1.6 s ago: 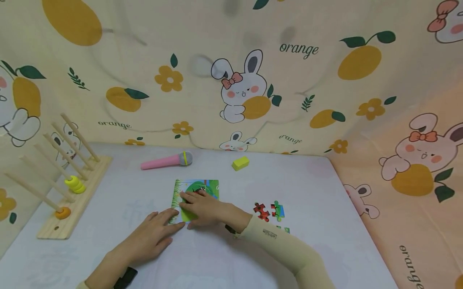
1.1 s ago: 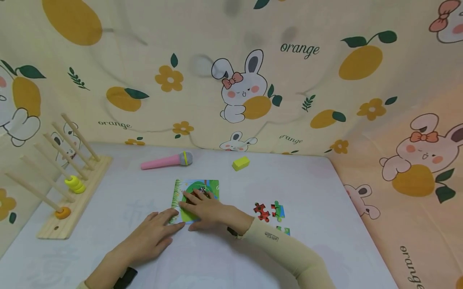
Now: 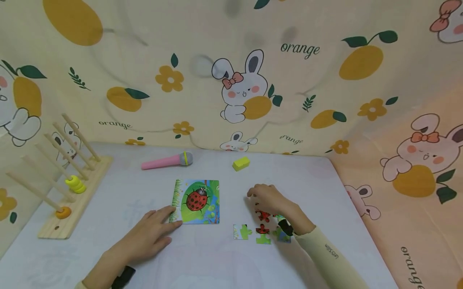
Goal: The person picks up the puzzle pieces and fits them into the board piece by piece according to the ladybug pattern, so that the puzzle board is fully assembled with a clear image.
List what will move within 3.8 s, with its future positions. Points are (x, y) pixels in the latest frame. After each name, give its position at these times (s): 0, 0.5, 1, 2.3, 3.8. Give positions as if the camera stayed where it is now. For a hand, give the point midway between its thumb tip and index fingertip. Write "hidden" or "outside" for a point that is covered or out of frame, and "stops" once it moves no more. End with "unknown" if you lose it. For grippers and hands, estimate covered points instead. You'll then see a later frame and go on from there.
red spotted ladybug body puzzle piece: (263, 214) (261, 210) (262, 211) (264, 210) (214, 189)
right hand: (254, 202) (264, 210) (265, 212) (265, 209) (214, 187)

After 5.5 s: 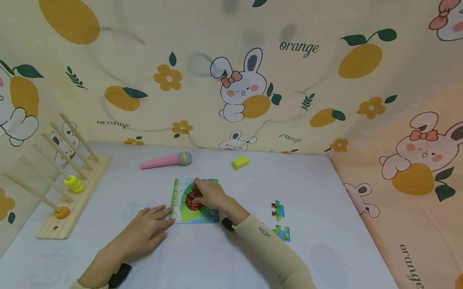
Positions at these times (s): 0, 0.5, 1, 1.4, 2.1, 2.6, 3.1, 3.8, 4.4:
red spotted ladybug body puzzle piece: (196, 197) (195, 197) (203, 185) (206, 183) (203, 186) (200, 193) (200, 194) (197, 197) (197, 197)
right hand: (196, 196) (194, 196) (204, 180) (208, 178) (204, 182) (201, 187) (200, 188) (197, 193) (195, 192)

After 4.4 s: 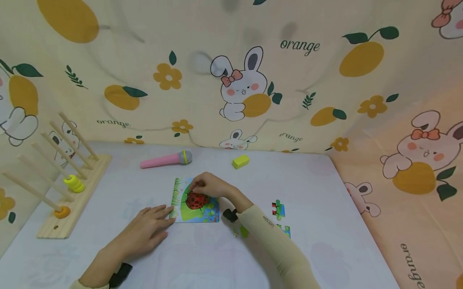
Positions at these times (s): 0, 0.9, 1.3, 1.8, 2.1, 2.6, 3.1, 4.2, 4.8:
right hand: (196, 191) (204, 202) (203, 201) (202, 198) (196, 207) (193, 216) (194, 216) (196, 221) (198, 217)

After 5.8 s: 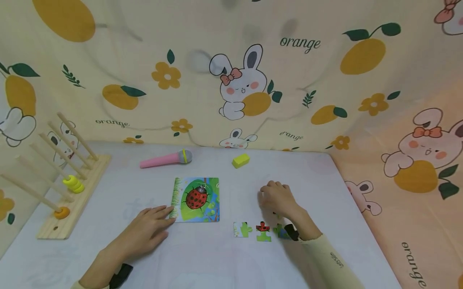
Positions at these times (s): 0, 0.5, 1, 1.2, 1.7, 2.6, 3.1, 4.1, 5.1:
blue, green and red puzzle piece: (278, 207) (278, 206) (278, 205) (279, 206) (279, 205) (235, 191) (212, 192) (212, 194) (212, 198)
right hand: (264, 198) (277, 205) (278, 208) (279, 207) (278, 205) (236, 191) (215, 193) (212, 194) (215, 214)

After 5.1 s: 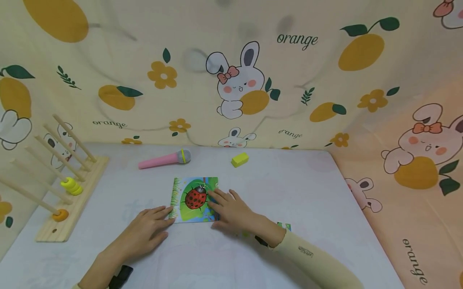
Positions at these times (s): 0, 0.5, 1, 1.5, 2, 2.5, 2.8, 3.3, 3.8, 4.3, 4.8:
white and green corner puzzle piece: (241, 229) (241, 229) (241, 229) (241, 228) (234, 228) (198, 211) (183, 209) (180, 212) stops
left hand: (176, 227) (176, 226) (176, 226) (176, 226) (177, 210) stops
right hand: (214, 214) (215, 213) (244, 226) (244, 228) (239, 225) (202, 209) (188, 205) (184, 208) stops

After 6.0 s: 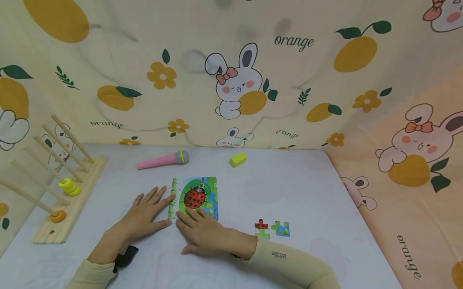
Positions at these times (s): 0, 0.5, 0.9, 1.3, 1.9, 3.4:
red and green puzzle piece: (262, 230) (262, 229) (261, 228) (262, 228) (262, 228) (195, 207)
right hand: (183, 235) (228, 227) (264, 230) (265, 229) (264, 227) (195, 207)

